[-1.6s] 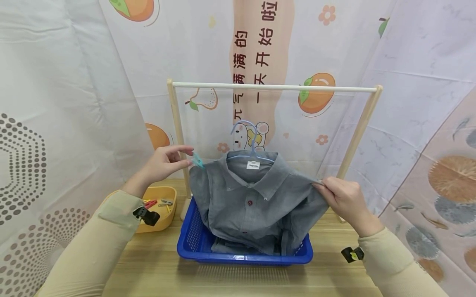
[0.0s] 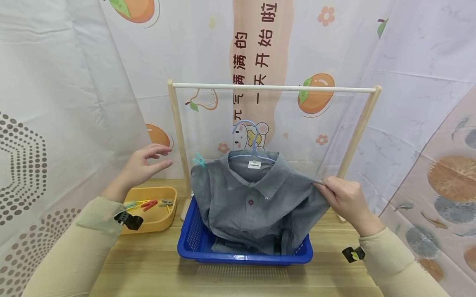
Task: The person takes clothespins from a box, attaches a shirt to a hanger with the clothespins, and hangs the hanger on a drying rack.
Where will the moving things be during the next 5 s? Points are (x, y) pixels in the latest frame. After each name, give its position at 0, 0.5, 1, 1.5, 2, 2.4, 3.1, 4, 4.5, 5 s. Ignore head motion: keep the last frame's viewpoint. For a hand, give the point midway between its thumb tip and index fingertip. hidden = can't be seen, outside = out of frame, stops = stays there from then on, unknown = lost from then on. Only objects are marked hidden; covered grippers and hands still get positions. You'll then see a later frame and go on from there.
left hand: (167, 158) (162, 161) (158, 166) (153, 171) (149, 176) (142, 181) (139, 190) (134, 203) (132, 209) (130, 213)

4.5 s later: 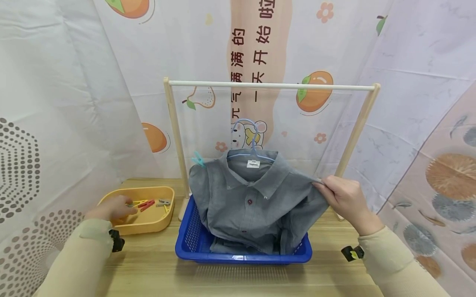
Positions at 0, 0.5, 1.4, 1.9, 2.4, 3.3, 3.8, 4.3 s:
left hand: (129, 209) (126, 213) (118, 217) (119, 218) unknown

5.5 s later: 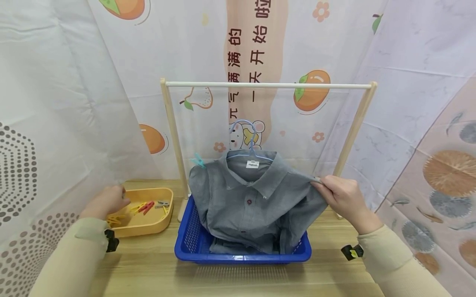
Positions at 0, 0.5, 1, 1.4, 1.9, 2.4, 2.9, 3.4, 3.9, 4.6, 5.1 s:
teal clothespin: hidden hidden (123, 192) (122, 193) (126, 189) (130, 185) (135, 181) (141, 177) (146, 175) (157, 171) (168, 169)
left hand: (120, 200) (121, 198) (121, 199) (121, 197) (124, 191) (127, 186) (132, 183) (137, 178) (140, 174) (151, 172) (163, 171)

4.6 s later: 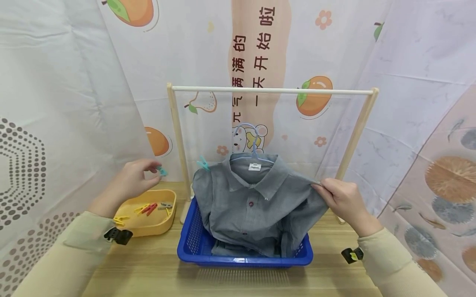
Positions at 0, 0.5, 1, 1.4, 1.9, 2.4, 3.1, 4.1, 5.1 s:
teal clothespin: (161, 172) (173, 170) (181, 170) (186, 171) (192, 171) (198, 172) (204, 170) (213, 169) (224, 168)
left hand: (156, 173) (167, 172) (176, 172) (179, 173) (184, 173) (190, 172) (197, 172) (205, 170) (218, 169)

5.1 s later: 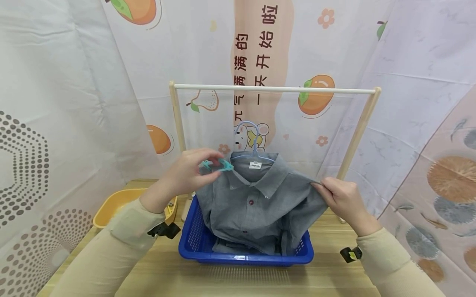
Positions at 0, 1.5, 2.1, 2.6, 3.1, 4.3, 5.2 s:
teal clothespin: (226, 166) (249, 164) (257, 163) (263, 163) (273, 163) (288, 167) (291, 169)
left hand: (220, 167) (243, 164) (250, 163) (259, 163) (269, 164) (286, 168) (290, 170)

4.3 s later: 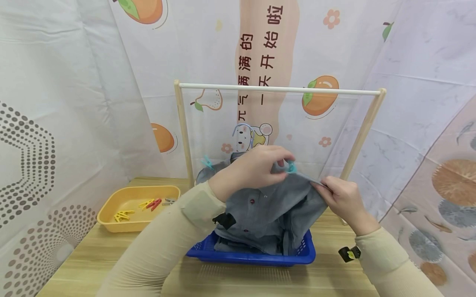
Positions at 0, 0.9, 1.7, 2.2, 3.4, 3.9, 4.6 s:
teal clothespin: (292, 167) (294, 169) (296, 172) (296, 173) (302, 171) stops
left hand: (290, 168) (294, 170) (296, 172) (297, 173) (304, 171) stops

